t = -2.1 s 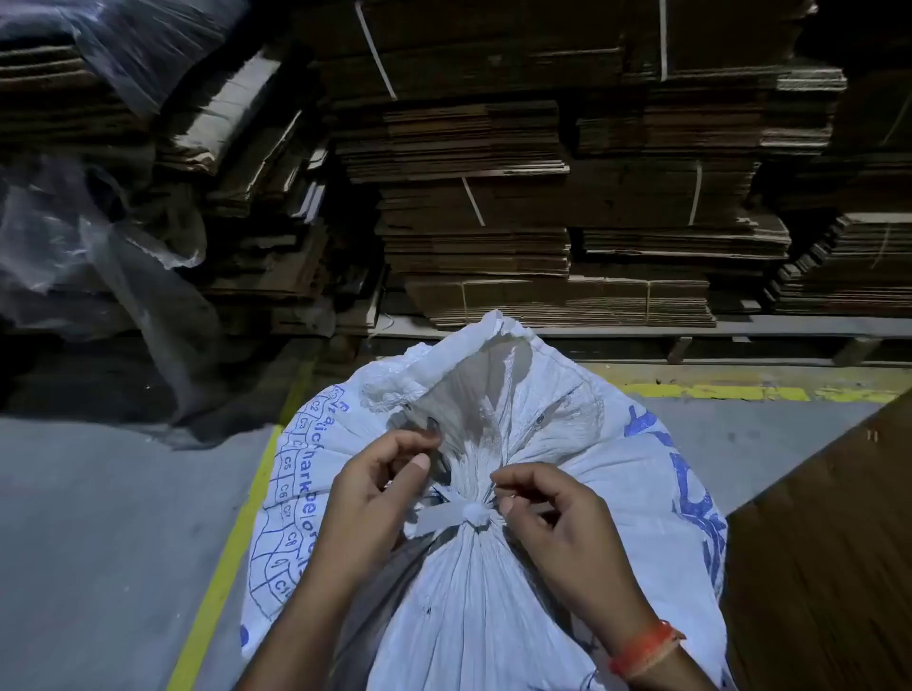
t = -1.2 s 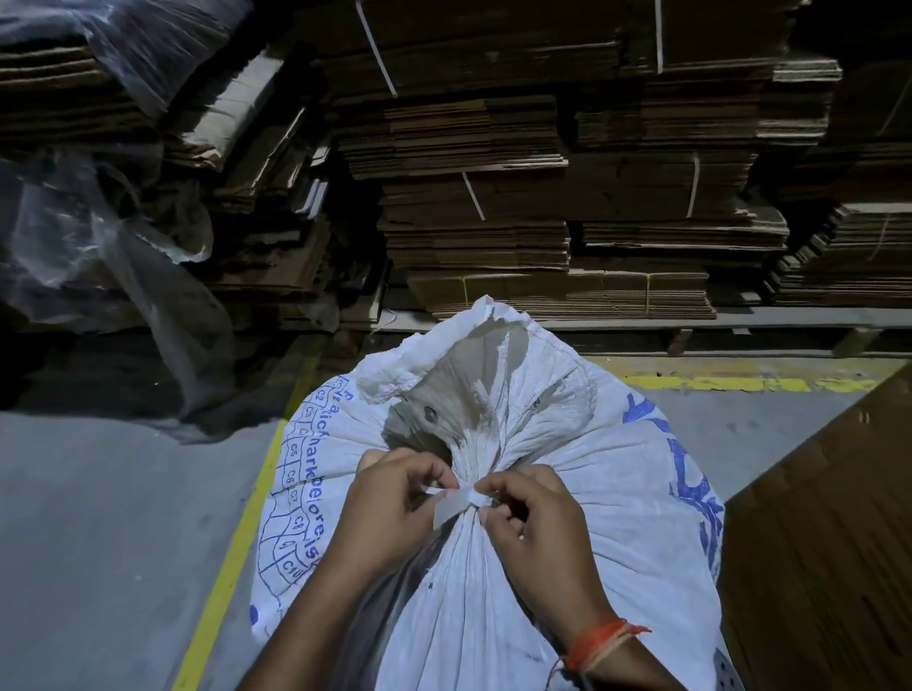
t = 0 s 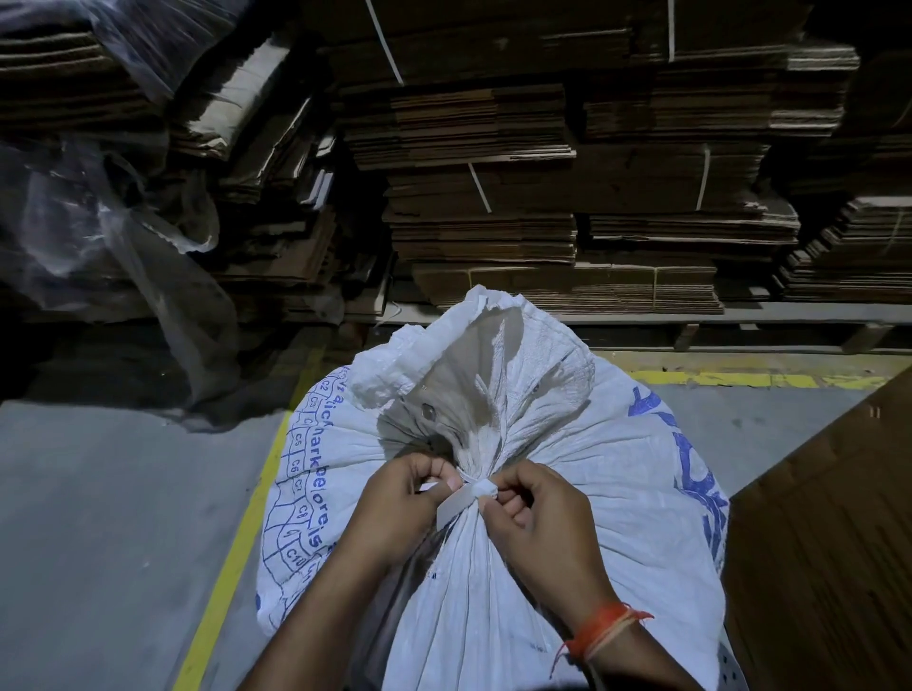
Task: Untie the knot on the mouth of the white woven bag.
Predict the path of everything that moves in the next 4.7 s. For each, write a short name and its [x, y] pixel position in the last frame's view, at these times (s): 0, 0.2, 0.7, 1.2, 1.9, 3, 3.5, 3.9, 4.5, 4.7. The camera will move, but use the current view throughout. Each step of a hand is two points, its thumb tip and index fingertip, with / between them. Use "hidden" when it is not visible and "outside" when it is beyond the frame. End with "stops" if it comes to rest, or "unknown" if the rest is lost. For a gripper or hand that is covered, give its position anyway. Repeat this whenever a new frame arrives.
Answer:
left hand: [459, 483]/[458, 493] [457, 485]/[460, 489] [450, 489]/[451, 501] [453, 477]/[452, 485] [452, 486]/[456, 495] [455, 491]/[455, 500] [452, 488]/[457, 500] [456, 486]/[459, 498] [456, 483]/[449, 512] [458, 483]/[456, 504]

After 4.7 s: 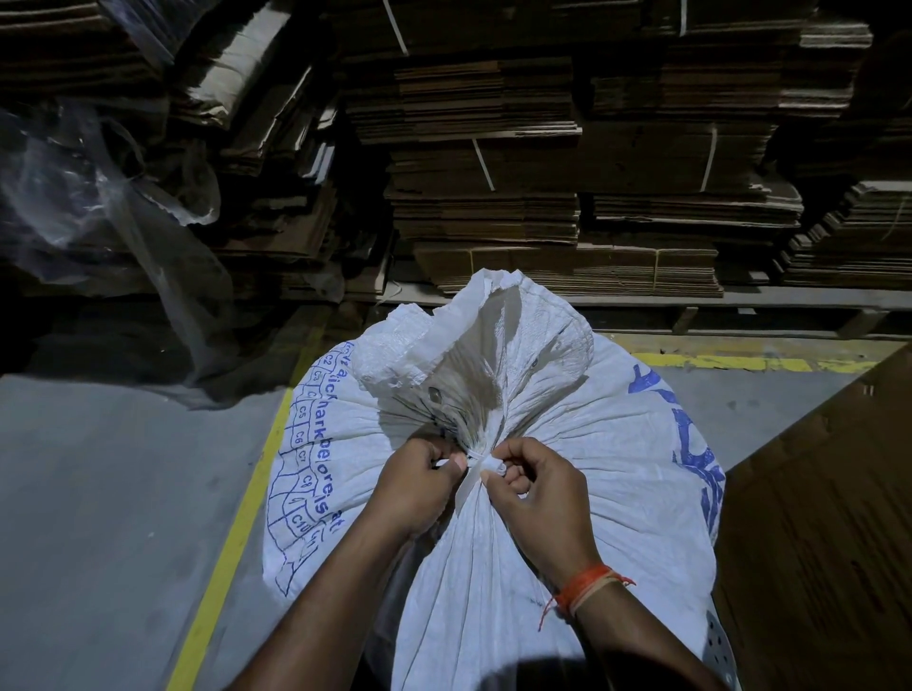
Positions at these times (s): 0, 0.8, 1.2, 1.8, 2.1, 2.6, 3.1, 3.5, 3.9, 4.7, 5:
left hand: [462, 453]/[460, 472] [465, 455]/[470, 469] [469, 457]/[463, 475] [469, 455]/[473, 473] [472, 455]/[476, 469] [464, 460]/[463, 477] [471, 458]/[475, 474] [468, 466]/[464, 476] [458, 459]/[460, 481] [474, 467]/[468, 478] [457, 465]/[458, 477]

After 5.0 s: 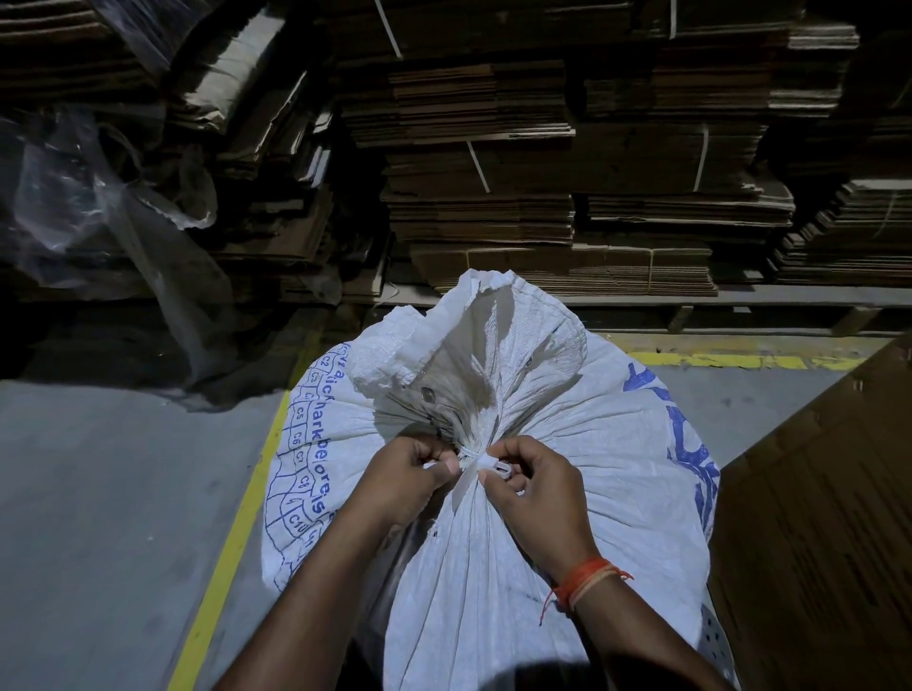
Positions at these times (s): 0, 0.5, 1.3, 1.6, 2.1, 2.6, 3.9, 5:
left hand: [454, 463]/[455, 475] [460, 460]/[464, 474] [464, 459]/[462, 469] [466, 455]/[466, 468] [468, 458]/[469, 465] [455, 456]/[462, 467] [461, 457]/[464, 464] [467, 457]/[467, 459]

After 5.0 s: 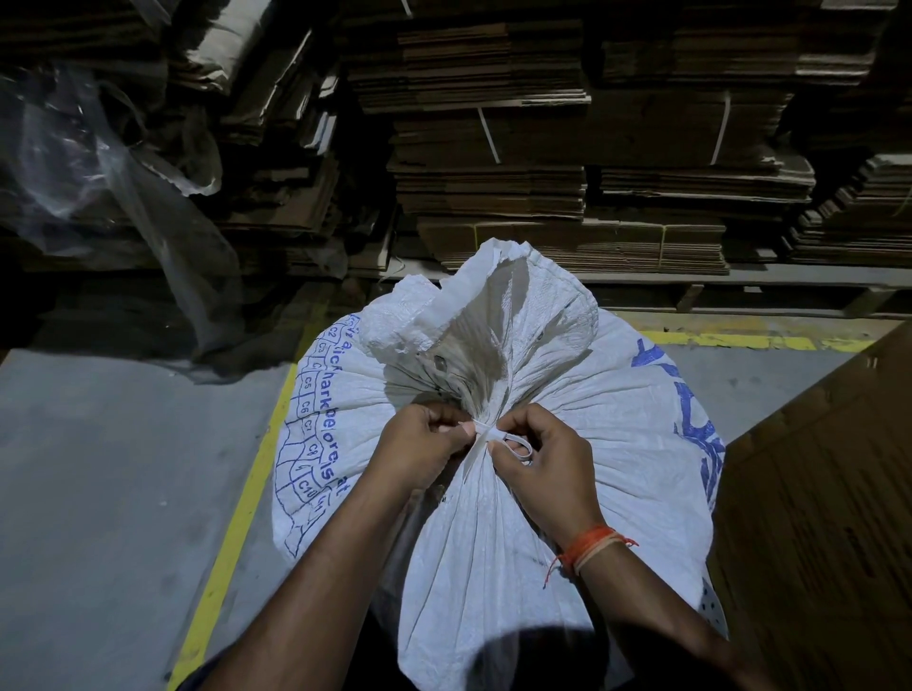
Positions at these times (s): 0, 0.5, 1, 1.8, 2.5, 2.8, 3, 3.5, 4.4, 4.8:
left hand: [475, 426]/[475, 429] [472, 428]/[476, 434] [471, 427]/[471, 426] [472, 429]/[474, 435] [479, 430]/[479, 436] [491, 428]/[481, 432] [487, 440]/[477, 431] stops
right hand: [495, 445]/[502, 436] [497, 447]/[500, 437] [497, 445]/[500, 438] [497, 447]/[500, 438] [495, 445]/[500, 437] [496, 445]/[502, 436] [491, 443]/[508, 440] [513, 450]/[515, 451] [525, 465]/[522, 467] [544, 470]/[537, 476]

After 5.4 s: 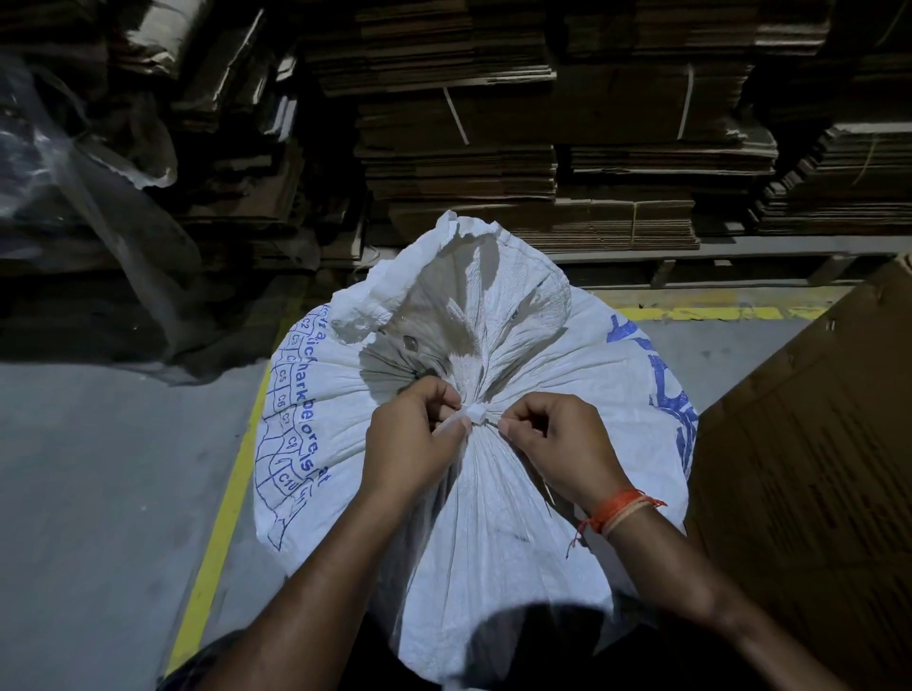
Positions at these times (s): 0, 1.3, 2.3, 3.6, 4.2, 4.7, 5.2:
left hand: [473, 413]/[458, 410] [468, 422]/[459, 426] stops
right hand: [505, 421]/[509, 433] [507, 429]/[504, 431] [498, 429]/[500, 434] [496, 430]/[498, 433] [511, 440]/[512, 443] [498, 433]/[500, 436] [515, 439]/[512, 439]

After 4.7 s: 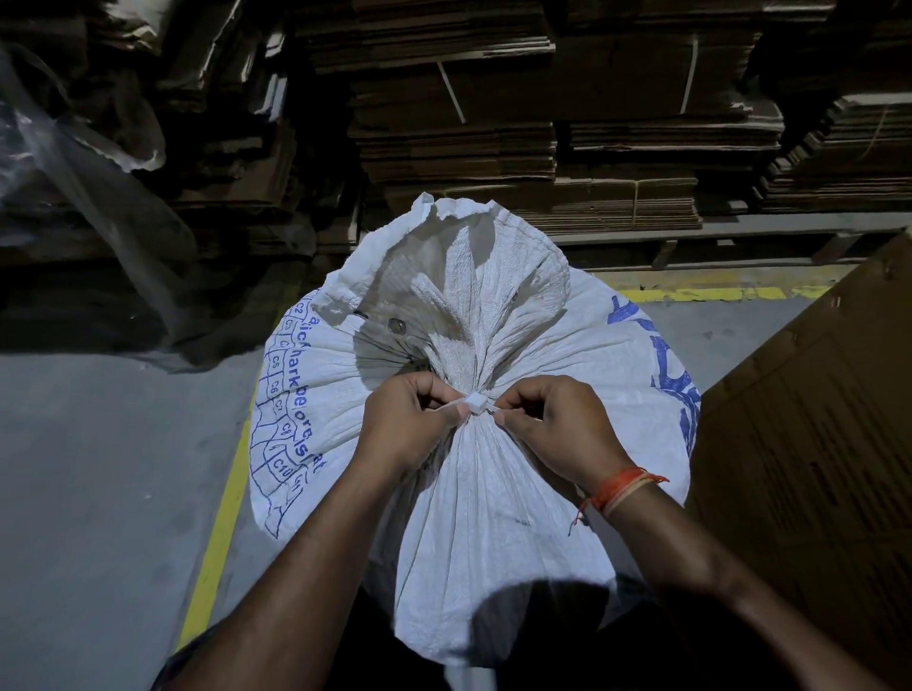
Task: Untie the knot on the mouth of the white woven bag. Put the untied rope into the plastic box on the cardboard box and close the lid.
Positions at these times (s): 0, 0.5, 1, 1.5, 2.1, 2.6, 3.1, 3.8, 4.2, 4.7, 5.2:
white plastic rope strip: [479, 403] [477, 402] [478, 404] [479, 403] [479, 404] [477, 404] [482, 400] [484, 407] [491, 404] [548, 454] [623, 498]
left hand: [467, 409]/[463, 409] [467, 408]/[463, 410] [467, 409]/[463, 410] [474, 406]/[466, 408] [470, 409]/[466, 407] [471, 407]/[465, 408] [475, 404]/[471, 408] [460, 399]/[465, 401] [449, 395]/[456, 400] [448, 397]/[457, 385] [568, 431]/[586, 408]
right hand: [497, 415]/[499, 418] [514, 421]/[511, 421] [494, 411]/[496, 414] [512, 419]/[512, 420] [494, 415]/[501, 420] [505, 418]/[507, 421] [491, 415]/[486, 391] [477, 415]/[484, 401] [513, 405]/[509, 398] [538, 421]/[534, 430] [648, 520]/[634, 508]

